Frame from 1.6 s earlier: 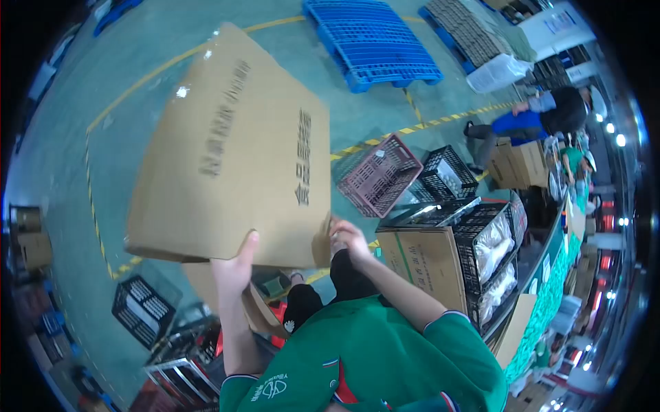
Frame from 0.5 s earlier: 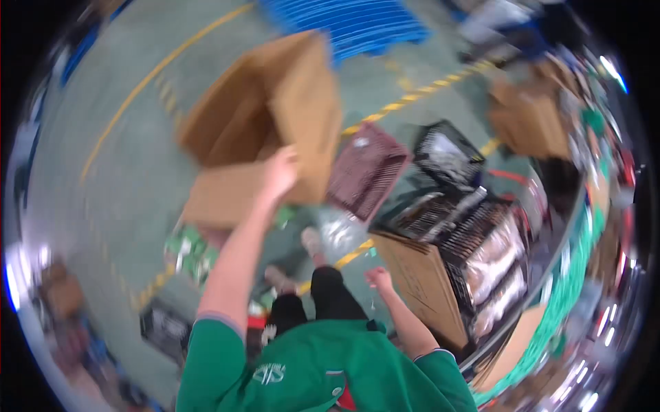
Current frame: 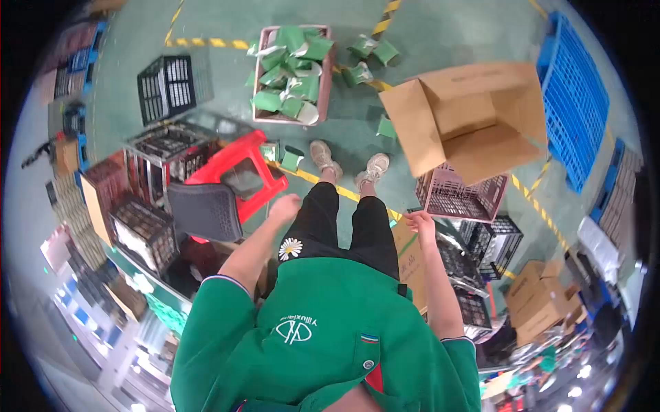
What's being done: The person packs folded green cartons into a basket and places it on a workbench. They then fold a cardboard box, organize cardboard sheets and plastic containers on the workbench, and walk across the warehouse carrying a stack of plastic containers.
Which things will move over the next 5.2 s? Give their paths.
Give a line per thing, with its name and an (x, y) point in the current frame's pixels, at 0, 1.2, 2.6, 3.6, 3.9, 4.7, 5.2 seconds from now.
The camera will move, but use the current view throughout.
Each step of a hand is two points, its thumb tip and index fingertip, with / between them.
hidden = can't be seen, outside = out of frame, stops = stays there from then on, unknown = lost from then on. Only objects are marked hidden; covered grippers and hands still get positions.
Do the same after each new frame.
green folded carton: (292, 158) hidden (295, 166) (263, 148) (279, 90) (288, 92) (288, 92)
green folded carton: (388, 127) (388, 127) (388, 127) (383, 120) (364, 113) (284, 70) (288, 68)
left hand: (295, 204)/(299, 202) (272, 108)/(272, 104) (290, 168)/(284, 165) (255, 157)/(245, 155) (263, 106)/(258, 96) (268, 144)/(264, 139) (273, 146)/(269, 143)
right hand: (415, 218)/(410, 216) (303, 64)/(296, 57) (397, 115)/(397, 110) (381, 125)/(381, 122) (370, 117)/(369, 112) (295, 65)/(295, 61) (298, 67)/(301, 69)

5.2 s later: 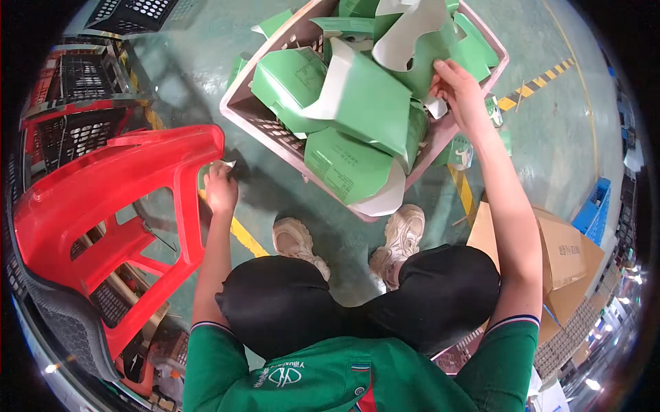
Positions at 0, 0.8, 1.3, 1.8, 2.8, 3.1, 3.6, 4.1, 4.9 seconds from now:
pink plastic basket: (363, 98) (363, 98) (363, 98) (363, 98) (380, 74) (431, 74) (449, 73) stops
green folded carton: (361, 98) (361, 98) (361, 98) (361, 98) (361, 98) (455, 58) stops
green folded carton: (415, 46) (464, 79) (492, 84) (492, 84) (492, 84) (487, 83) (480, 82) (509, 69) (460, 71)
green folded carton: (220, 170) (315, 30) (334, 5) (320, 54) (305, 12) (401, 8) (407, 3) (407, 3) outside
green folded carton: (493, 111) (490, 114) (489, 115) (480, 115) (569, 98) (537, 76) (540, 93) stops
green folded carton: (504, 142) (504, 142) (504, 142) (504, 142) (504, 142) (504, 142) hidden hidden (491, 138)
green folded carton: (237, 70) (237, 70) (237, 70) (237, 70) (237, 70) (237, 70) (260, 71) (272, 64) (330, 40)
left hand: (230, 179)/(227, 168) (280, 102)/(307, 77) (344, 71)/(359, 56) (307, 96)/(314, 81) (299, 111)/(273, 94) (378, 115)/(349, 80) (270, 87)/(249, 66) (262, 89)/(248, 68) outside
right hand: (439, 63)/(436, 74) (495, 118)/(489, 107) (493, 132)/(507, 129) (489, 120)/(505, 126) (580, 120)/(587, 121) (545, 82)/(556, 56) (480, 96)/(481, 76) (509, 128)/(524, 90) (500, 141)/(513, 134)

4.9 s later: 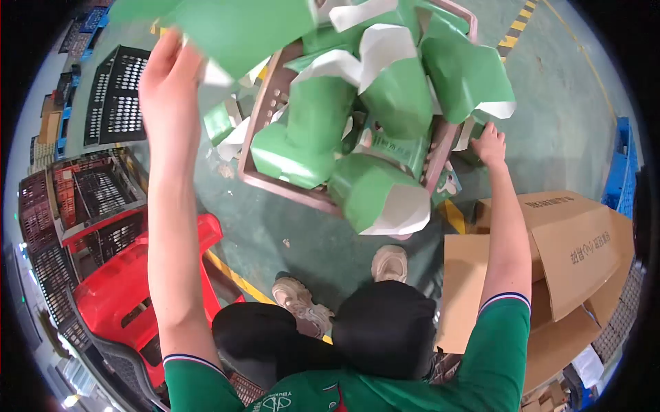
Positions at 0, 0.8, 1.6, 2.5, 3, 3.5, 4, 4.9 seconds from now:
green folded carton: (242, 29) (356, 47) (339, 46) (331, 42) stops
green folded carton: (469, 139) (477, 149) hidden hidden hidden hidden hidden (478, 126)
green folded carton: (237, 139) (237, 139) (237, 139) (247, 146) (238, 65) (377, 79) (374, 111) (374, 111)
green folded carton: (221, 122) (221, 122) (221, 122) (221, 122) (221, 122) (221, 122) (213, 128) (301, 101)
left hand: (191, 44)/(203, 34) (324, 44)/(360, 17) (275, 63)/(288, 15) (225, 139)/(226, 132) (174, 70)/(184, 52) (235, 70)/(246, 51) (208, 121)/(210, 128) (291, 106)/(288, 94)
right hand: (474, 142)/(488, 126) (497, 154)/(499, 156) (355, 35)/(342, 29) (495, 167)/(490, 160) (486, 155)/(479, 146) (425, 86)/(421, 54) (499, 152)/(503, 134) (476, 141)/(492, 153)

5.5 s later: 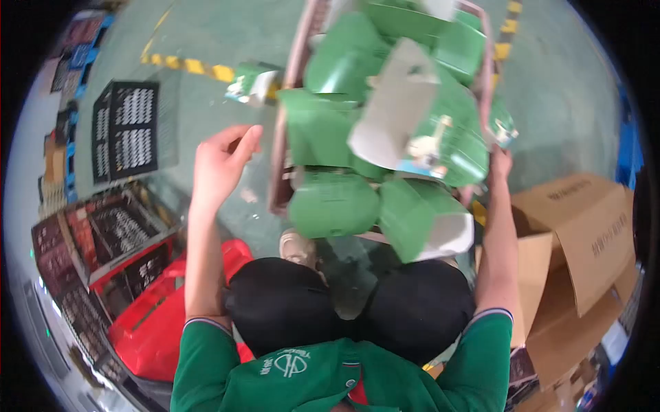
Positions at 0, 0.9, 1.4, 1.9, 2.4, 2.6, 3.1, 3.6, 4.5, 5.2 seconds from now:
green folded carton: (500, 124) (458, 47) outside stops
green folded carton: hidden hidden hidden hidden (468, 191) (473, 177) (572, 130) (458, 66) (451, 58) (471, 89)
green folded carton: (253, 82) (253, 82) (255, 68) (210, 52) (291, 89) (310, 94) (297, 99) (225, 41) (343, 41) (300, 58)
left hand: (257, 133)/(257, 137) (249, 89)/(250, 92) (249, 75)/(231, 73) (200, 77)/(200, 76) (230, 135)/(234, 121) (271, 143)/(279, 122) (279, 148)/(281, 129) (226, 110)/(231, 97) (349, 99)/(344, 86) (295, 112)/(302, 97)
right hand: (494, 142)/(494, 146) (490, 67)/(497, 50) (550, 171)/(566, 142) (482, 223)/(492, 212) (473, 179)/(491, 180) (483, 177)/(488, 178) (591, 178)/(592, 179) (492, 79)/(489, 78) (479, 89)/(476, 81) (506, 77)/(511, 75)

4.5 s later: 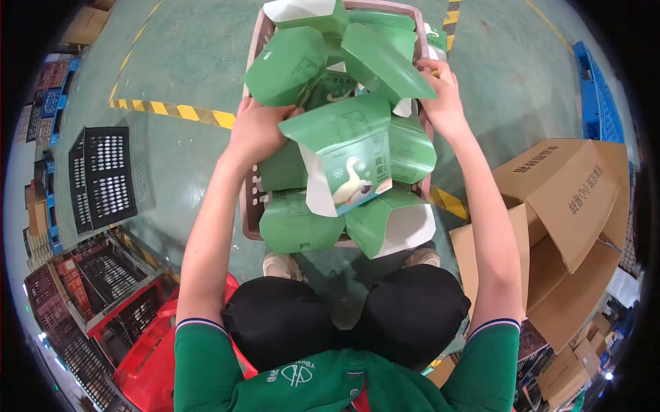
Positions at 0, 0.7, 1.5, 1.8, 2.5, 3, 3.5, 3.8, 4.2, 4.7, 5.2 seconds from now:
pink plastic basket: (335, 126) (335, 126) (335, 126) (335, 126) (335, 126) (335, 126) (304, 128) (301, 125) (296, 131) (198, 51) hidden
green folded carton: (410, 149) (410, 149) (410, 149) (410, 149) (410, 149) (410, 149) (311, 187) (317, 189) (283, 207) hidden hidden
green folded carton: (306, 14) (306, 14) (306, 14) (306, 14) (306, 14) (306, 14) (284, 10) (280, 12) (289, 9) hidden hidden
green folded carton: (387, 62) (410, 86) (410, 86) (410, 86) (410, 86) (410, 86) (346, 125) (353, 123) (341, 141) hidden hidden
green folded carton: (340, 152) (340, 152) (340, 152) (340, 152) (340, 152) (340, 152) (251, 155) (255, 152) (229, 156) hidden hidden
green folded carton: (287, 67) (249, 91) (262, 68) (262, 68) (262, 68) (262, 68) (223, 64) (220, 67) (210, 59) hidden hidden
left hand: (298, 120)/(294, 109) (252, 140)/(256, 125) (269, 160)/(283, 139) (242, 155)/(253, 141) (302, 262)/(304, 254) (299, 238)/(306, 231) (219, 219)/(225, 215) (220, 220)/(226, 214) (193, 213)/(198, 204) (22, 272)/(21, 247) unknown
right hand: (420, 85)/(415, 78) (449, 67)/(455, 64) (428, 52)/(441, 53) (425, 45)/(438, 50) (418, 41)/(432, 35) (474, 2)/outside (371, 15)/(378, 21) (373, 14)/(378, 21) (393, 22)/(393, 26) unknown

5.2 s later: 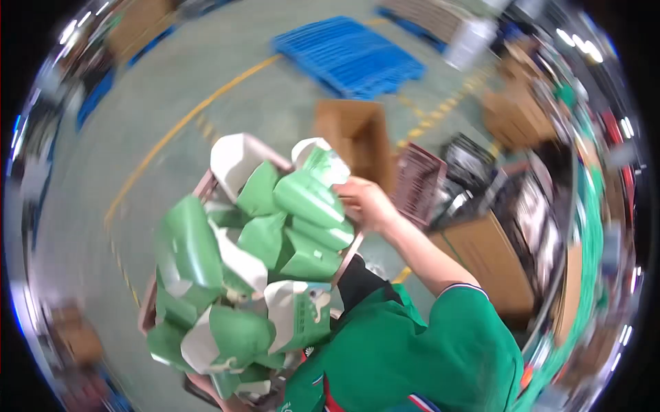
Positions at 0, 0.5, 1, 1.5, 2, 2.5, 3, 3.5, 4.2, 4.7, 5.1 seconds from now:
pink plastic basket: (253, 273) (281, 228) (329, 228) (364, 336) outside outside outside outside outside outside outside
green folded carton: (245, 173) (374, 154) (473, 237) outside outside outside hidden hidden hidden hidden hidden
green folded carton: (299, 314) (265, 310) (271, 298) (274, 342) outside outside outside outside outside outside outside
green folded carton: (227, 340) (166, 283) (196, 217) (323, 283) outside outside outside outside outside outside outside
green folded carton: (189, 252) (247, 156) (381, 167) (454, 401) outside hidden hidden hidden hidden outside outside
left hand: (186, 358)/(188, 347) (157, 203)/(166, 191) (200, 144)/(212, 129) (355, 147)/(376, 146) (464, 359)/(474, 355) outside outside outside outside outside outside
right hand: (339, 192)/(335, 189) (444, 303)/(436, 309) (433, 394)/(435, 381) outside outside outside outside outside outside outside outside

